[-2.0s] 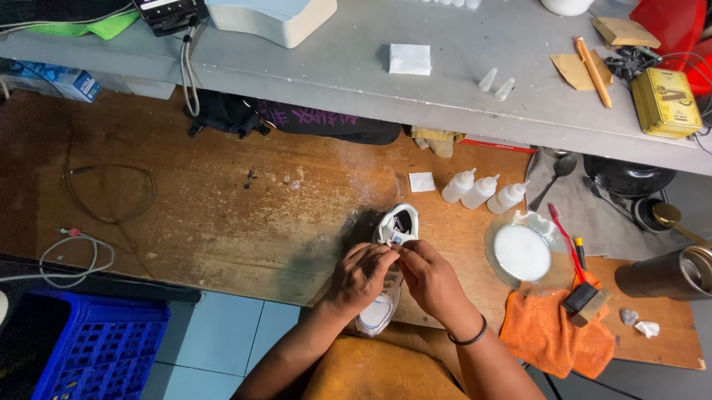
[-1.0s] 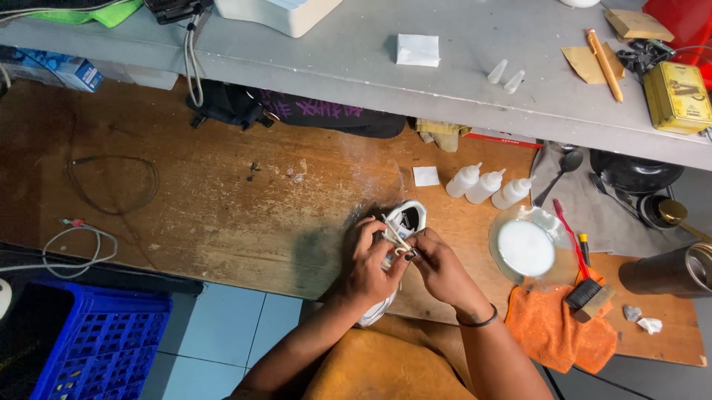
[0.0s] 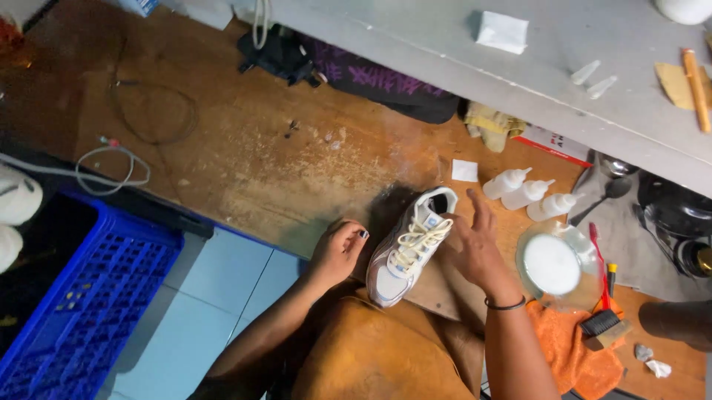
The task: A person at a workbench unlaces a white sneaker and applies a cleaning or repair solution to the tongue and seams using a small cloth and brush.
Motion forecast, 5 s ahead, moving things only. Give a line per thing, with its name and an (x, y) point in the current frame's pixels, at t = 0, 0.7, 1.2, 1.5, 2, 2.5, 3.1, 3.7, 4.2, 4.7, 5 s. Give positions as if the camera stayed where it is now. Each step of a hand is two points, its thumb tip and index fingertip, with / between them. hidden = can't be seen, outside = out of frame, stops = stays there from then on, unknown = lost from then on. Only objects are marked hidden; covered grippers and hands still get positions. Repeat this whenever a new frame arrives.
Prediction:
white sneaker with blue accents: (411, 247) (146, 273) outside outside outside outside outside hidden hidden hidden hidden
laced white sneaker with green accents: (17, 194) (17, 194) (17, 194) (17, 194) outside outside (121, 287) (425, 194) (455, 209) (464, 212) (463, 210)
unlaced white sneaker with green accents: (8, 247) (8, 247) (8, 247) (8, 247) outside outside (82, 353) (361, 221) (410, 202) (422, 203) (420, 204)
left hand: (365, 233)/(365, 232) (166, 292)/(190, 261) outside outside (51, 206)/outside (49, 294)/(62, 280) (176, 355)/(188, 353) (390, 278)/(390, 286) (422, 266)/(428, 260) (421, 270)/(429, 264) (416, 272)/(422, 268)
right hand: (443, 244)/(446, 219) (267, 341)/(241, 313) (247, 353)/(224, 345) (173, 369)/(139, 368) (179, 375)/(144, 372) (203, 338)/(173, 333) (205, 333)/(210, 268) (430, 267)/(451, 231) (449, 265)/(450, 242) (450, 273)/(458, 240) (454, 277)/(465, 239)

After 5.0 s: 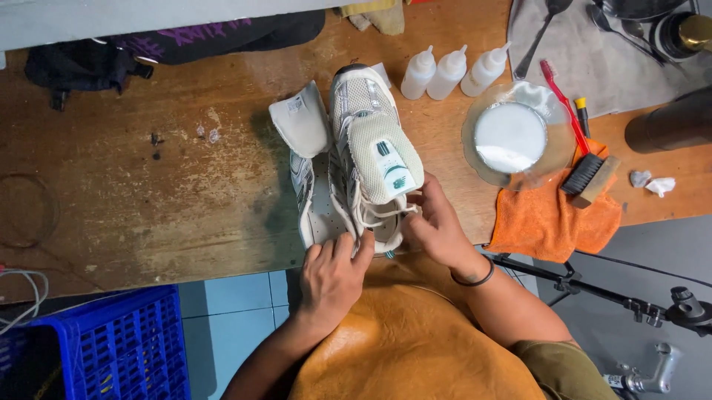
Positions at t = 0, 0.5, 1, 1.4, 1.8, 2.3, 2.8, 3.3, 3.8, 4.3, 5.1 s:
laced white sneaker with green accents: (373, 156) (368, 155) (370, 152) (375, 150) (373, 153) (373, 154) (383, 156) (401, 157) (400, 162) (402, 160) (417, 153)
dark metal tumbler: (671, 124) (671, 124) (671, 124) (671, 124) (700, 115) (711, 115) outside outside (596, 368) (692, 294) outside
right hand: (410, 220)/(405, 172) (397, 178)/(396, 164) (587, 167)/(613, 146) (677, 138)/outside (691, 115)/outside (696, 103)/outside (684, 190)/outside outside outside unknown

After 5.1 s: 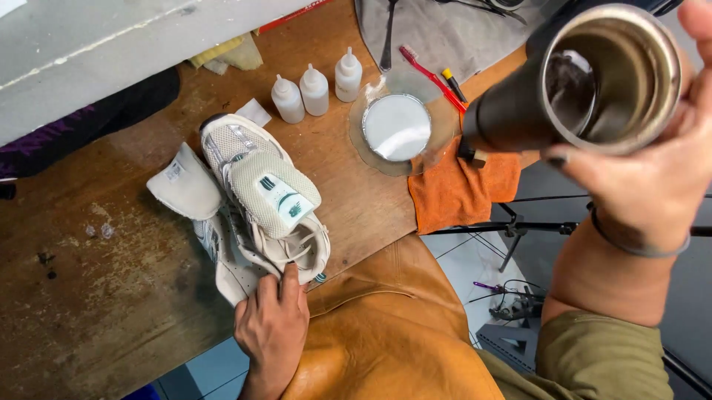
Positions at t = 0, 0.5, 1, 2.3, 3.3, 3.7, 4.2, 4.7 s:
laced white sneaker with green accents: (266, 194) (231, 204) (198, 235) (98, 324) (98, 324) (98, 324) (142, 314) (201, 331)
unlaced white sneaker with green accents: (217, 231) (221, 236) (231, 237) (202, 338) (236, 346) (172, 325) (103, 288) (102, 293)
dark metal tumbler: (578, 91) (560, 54) (538, 74) (501, 99) stops
left hand: (300, 275)/(291, 267) (297, 277)/(291, 266) (284, 289)/(292, 266) outside (115, 385)/(129, 368) outside/(61, 399) (64, 338)/(67, 341) (269, 290)/(252, 236)
right hand: (549, 151)/(690, 12) (548, 50)/(587, 31) (546, 60)/(562, 52) (299, 193)/(294, 176) (232, 281)/(217, 255) (254, 266)/(239, 251) (284, 319)/(290, 286) (359, 235)/(339, 233)

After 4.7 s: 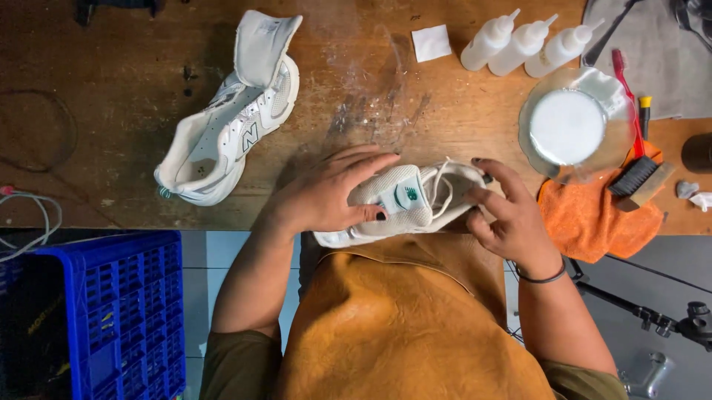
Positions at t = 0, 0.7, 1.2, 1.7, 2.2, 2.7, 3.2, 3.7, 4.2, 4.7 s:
laced white sneaker with green accents: (403, 202) (432, 196) (434, 185) (439, 177) (437, 176) (432, 175) (435, 183) (427, 181) stops
left hand: (386, 207)/(395, 150) (404, 216)/(400, 169) (400, 202)/(402, 207) (409, 204)/(404, 213) (406, 200)/(403, 210) (406, 197)/(406, 208) (411, 190)/(411, 197) (398, 181)/(406, 197) (407, 194)/(411, 179) (406, 217)/(410, 182)
right hand: (477, 205)/(463, 193) (437, 193)/(434, 187) (440, 189)/(437, 188) (441, 187)/(437, 178) (443, 187)/(438, 175) (441, 188)/(436, 173) (444, 187)/(436, 171) (451, 186)/(441, 185) stops

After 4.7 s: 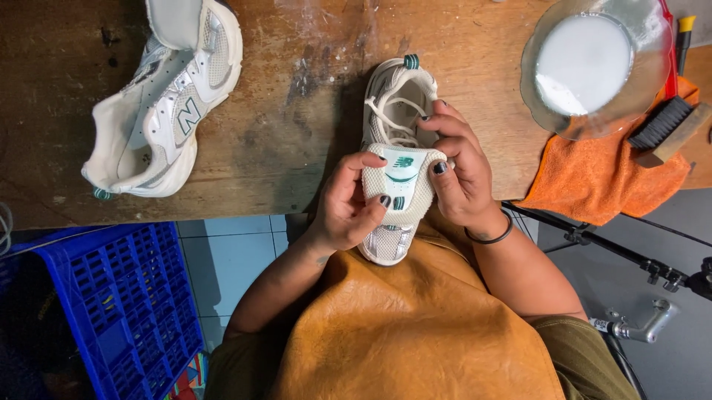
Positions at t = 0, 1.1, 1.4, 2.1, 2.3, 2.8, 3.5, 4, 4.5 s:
small crumpled white cloth: outside outside outside (633, 214) (507, 225) (476, 231) (469, 211) stops
left hand: (385, 200)/(386, 158) (365, 192)/(360, 145) (362, 192)/(359, 142) (391, 209)/(390, 189) (471, 251)/(477, 195) (452, 225)/(458, 215) (465, 227)/(469, 213) (455, 227)/(455, 220) (447, 223)/(440, 219)
right hand: (436, 159)/(428, 161) outside outside (639, 219)/(632, 212) (525, 222)/(516, 216) (471, 225)/(476, 209) (476, 228)/(484, 212) (482, 216)/(481, 210) (491, 218)/(487, 204)

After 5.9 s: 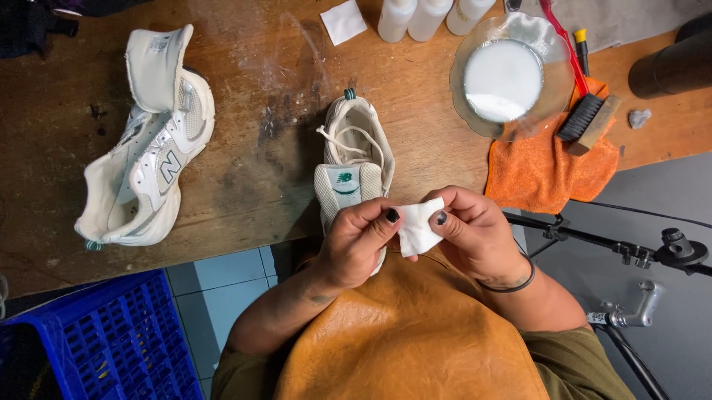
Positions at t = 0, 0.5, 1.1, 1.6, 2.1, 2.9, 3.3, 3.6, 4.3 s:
laced white sneaker with green accents: (354, 172) (354, 172) (354, 172) (354, 172) (348, 189) (342, 185) (344, 195) stops
small crumpled white cloth: (418, 227) (420, 221) (413, 245) (424, 224) outside hidden hidden hidden hidden
translucent plastic squeeze bottle: (395, 19) (395, 19) (395, 19) (395, 19) (390, 11) (535, 66) (468, 232) (468, 215) (471, 208)
left hand: (399, 213)/(418, 219) (402, 231)/(412, 218) (407, 241)/(407, 210) (398, 224)/(393, 197) (306, 181)/(304, 166) (315, 202)/(311, 177) (318, 200)/(317, 176) (329, 192)/(324, 168) (330, 194)/(328, 166)
right hand: (425, 219)/(419, 219) (434, 211)/(452, 201) (425, 251)/(415, 224) (423, 226)/(424, 215) outside (599, 22)/outside (472, 151)/(469, 136) (457, 168)/(454, 148) (462, 161)/(457, 150)

